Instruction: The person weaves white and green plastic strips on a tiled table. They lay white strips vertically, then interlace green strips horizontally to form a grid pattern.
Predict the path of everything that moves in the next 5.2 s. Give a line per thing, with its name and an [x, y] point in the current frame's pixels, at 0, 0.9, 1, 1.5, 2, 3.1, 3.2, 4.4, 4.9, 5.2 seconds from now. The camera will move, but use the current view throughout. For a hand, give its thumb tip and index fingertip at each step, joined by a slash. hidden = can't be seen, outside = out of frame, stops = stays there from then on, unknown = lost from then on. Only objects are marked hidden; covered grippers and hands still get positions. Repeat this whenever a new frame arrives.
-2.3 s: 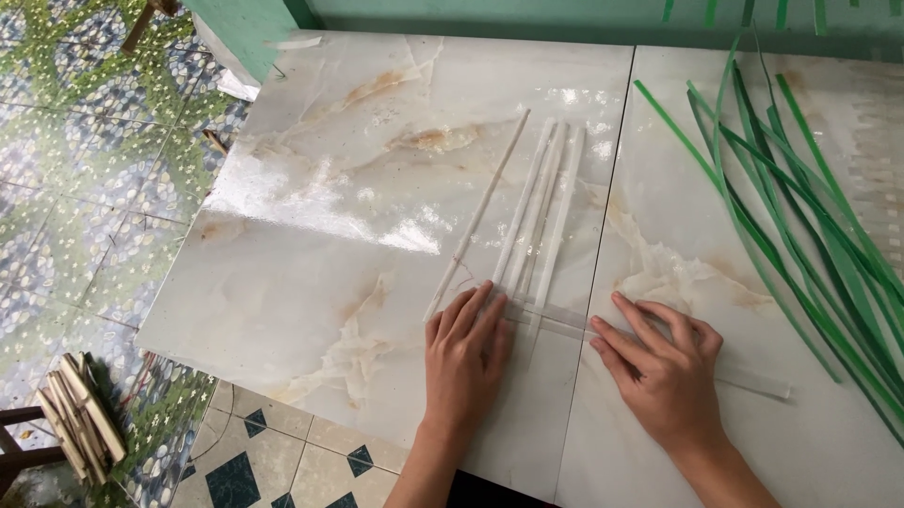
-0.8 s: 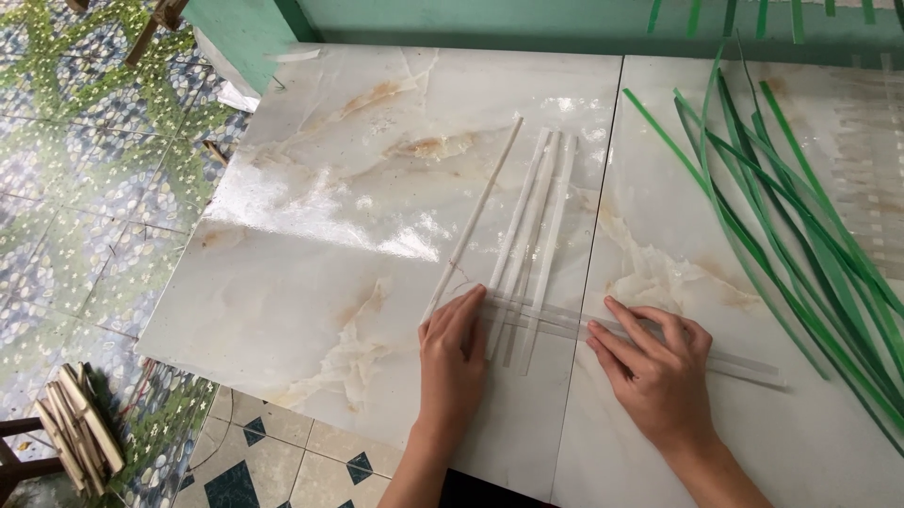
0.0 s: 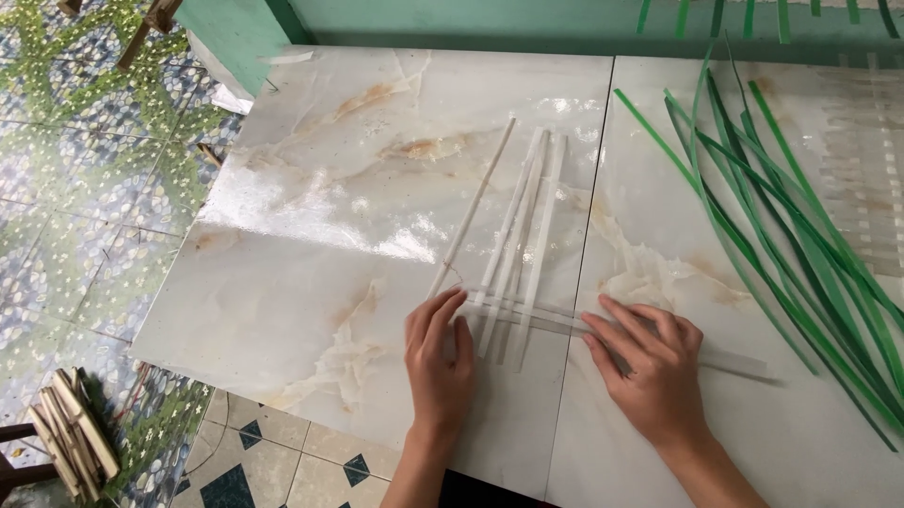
left hand: [458, 319]/[466, 295] [468, 346]/[477, 323] [486, 347]/[485, 326] [490, 351]/[492, 337] [478, 341]/[471, 330] [466, 328]/[471, 314] [467, 327]/[470, 312] [495, 333]/[500, 323] [453, 317]/[461, 309] [420, 303]/[398, 273]
right hand: [587, 336]/[585, 320] [512, 353]/[523, 334] [514, 355]/[523, 331] [522, 357]/[514, 332] [522, 356]/[529, 324] [504, 349]/[521, 293] [505, 348]/[520, 293] [512, 331]/[524, 285] [520, 329]/[528, 279] [531, 325]/[544, 281]

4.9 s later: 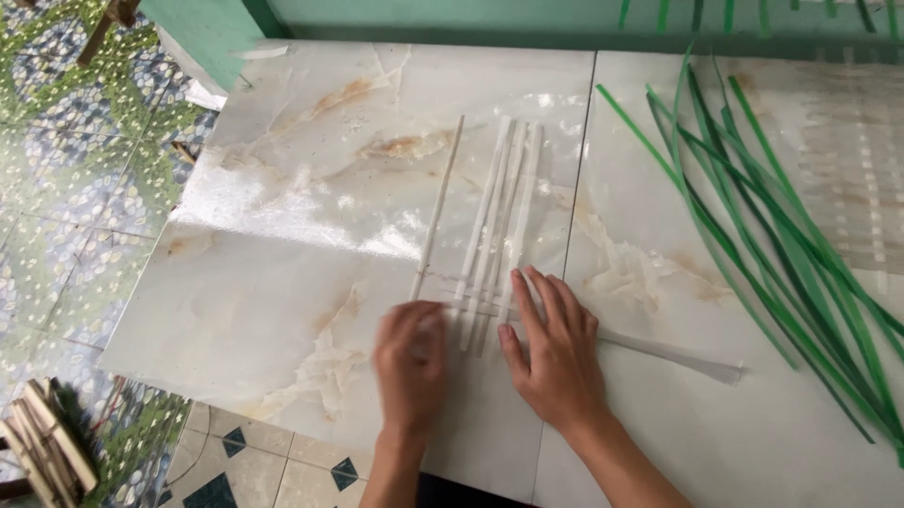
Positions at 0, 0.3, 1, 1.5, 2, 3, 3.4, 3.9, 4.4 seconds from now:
single white plastic strip: [436, 217] [440, 209] [564, 233] [694, 258] [661, 216] [524, 235] [551, 247] [546, 239] [539, 210]
left hand: [436, 318]/[443, 310] [402, 304]/[380, 274] [451, 324]/[446, 311] [487, 314]/[491, 307] [506, 312]/[508, 294] stops
right hand: [504, 329]/[511, 277] [515, 325]/[527, 280] [533, 346]/[535, 304] [593, 343]/[579, 349] [576, 343]/[578, 330] [587, 327]/[582, 334] [595, 331]/[590, 337] stops

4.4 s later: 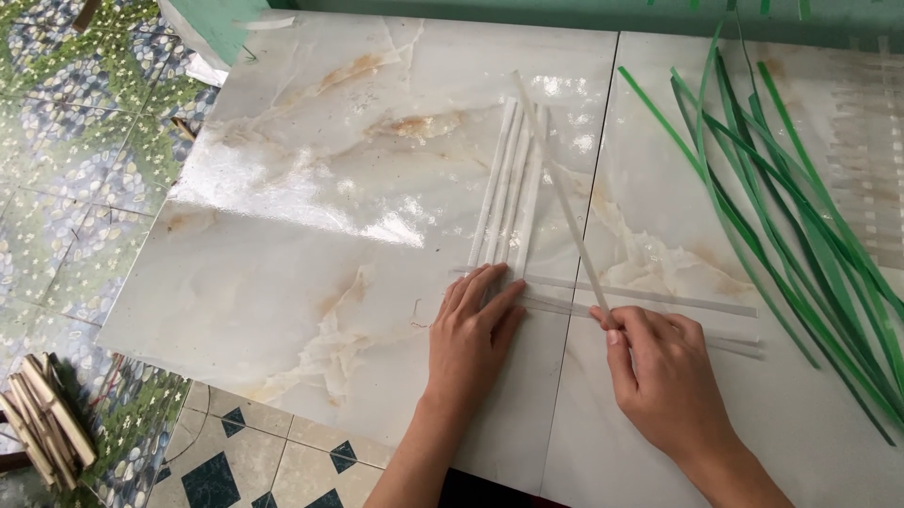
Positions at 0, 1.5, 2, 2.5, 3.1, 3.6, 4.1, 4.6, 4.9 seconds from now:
single white plastic strip: [562, 202] [661, 133] [642, 120] [613, 160] [619, 138] [597, 166] [602, 215] [546, 207] [549, 205]
left hand: [518, 304]/[519, 285] [518, 308]/[513, 272] [518, 308]/[505, 272] [516, 307]/[517, 296] [521, 304]/[522, 294] [522, 302]/[522, 290] [523, 300]/[523, 287] [524, 294]/[525, 281] [520, 294]/[524, 278]
right hand: [613, 337]/[609, 341] [615, 223]/[610, 215] [593, 224]/[591, 222] [584, 233]/[584, 232] [583, 247]/[584, 253] [578, 265]/[582, 273] [571, 290]/[601, 259] [517, 337]/[537, 264] [517, 337]/[538, 262]

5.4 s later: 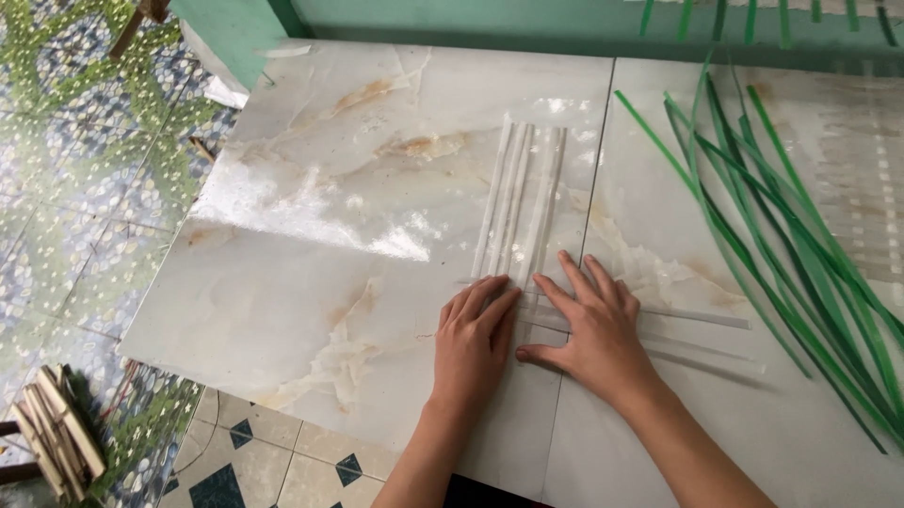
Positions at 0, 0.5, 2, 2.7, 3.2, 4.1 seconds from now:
woven lattice of white plastic strips: [506, 268] [523, 270] [512, 276] [508, 286] [500, 289] [511, 299]
single white plastic strip: [547, 230] [547, 230] [543, 239] [539, 246] [536, 245] hidden
left hand: [511, 313]/[518, 291] [509, 317]/[526, 296] [455, 305]/[445, 266] [468, 283]/[443, 260] [466, 286]/[459, 260] [471, 285]/[469, 271]
right hand: [511, 353]/[536, 280] [575, 362]/[604, 309] [729, 425]/[750, 405] [727, 424]/[751, 406] [730, 429]/[756, 407] [862, 469]/[815, 432]

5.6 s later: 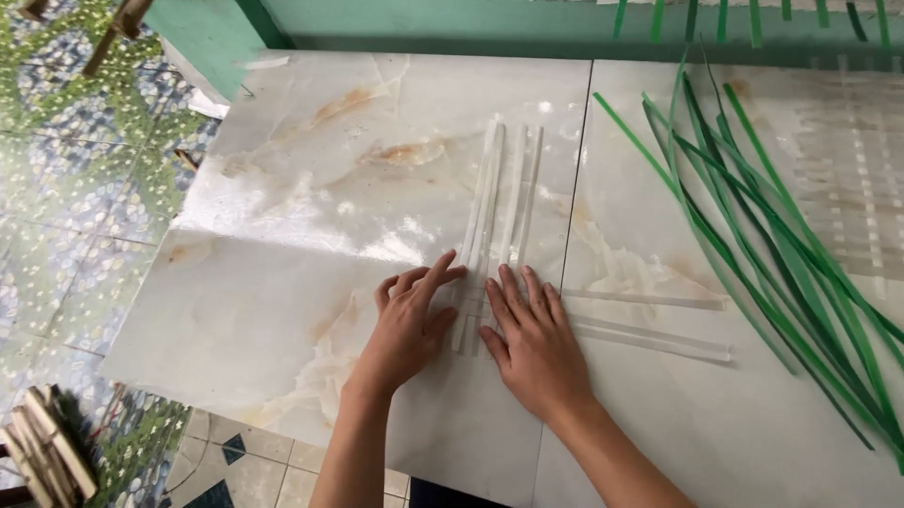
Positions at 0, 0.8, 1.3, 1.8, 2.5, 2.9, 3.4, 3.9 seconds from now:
single white plastic strip: [525, 230] [526, 231] [530, 236] [525, 234] [528, 237] [528, 237] [530, 237] [541, 242]
left hand: [448, 317]/[450, 251] [466, 322]/[453, 259] [459, 324]/[448, 255] [455, 323]/[449, 255] [455, 321]/[450, 256] [467, 324]/[450, 255] [465, 318]/[442, 251] [427, 302]/[409, 250]
right hand: [480, 328]/[488, 282] [502, 330]/[493, 281] [530, 320]/[524, 283] [518, 317]/[521, 276] [514, 341]/[515, 278] [515, 341]/[516, 277] [517, 337]/[519, 278] [552, 319]/[540, 306]

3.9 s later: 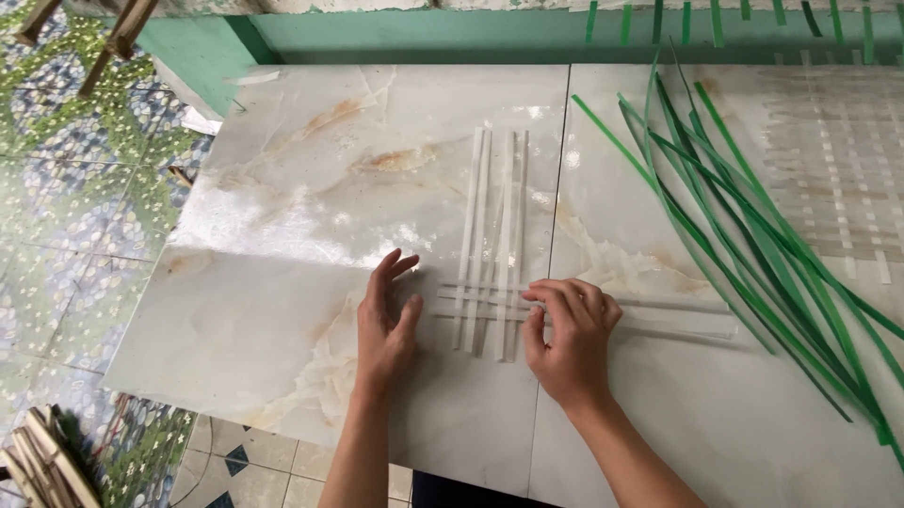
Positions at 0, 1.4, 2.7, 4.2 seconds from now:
woven lattice of white plastic strips: [487, 272] [421, 207] stops
single white plastic strip: [521, 237] [447, 177] stops
bunch of green plastic strips: [732, 233] [732, 233] [731, 267] [856, 307]
left hand: [415, 299]/[397, 250] [449, 252]/[440, 229] [545, 295]/[540, 280] [541, 305]/[537, 287]
right hand: [537, 311]/[524, 300] [519, 316]/[514, 314] [732, 313]/[773, 295] [876, 343]/[888, 347]

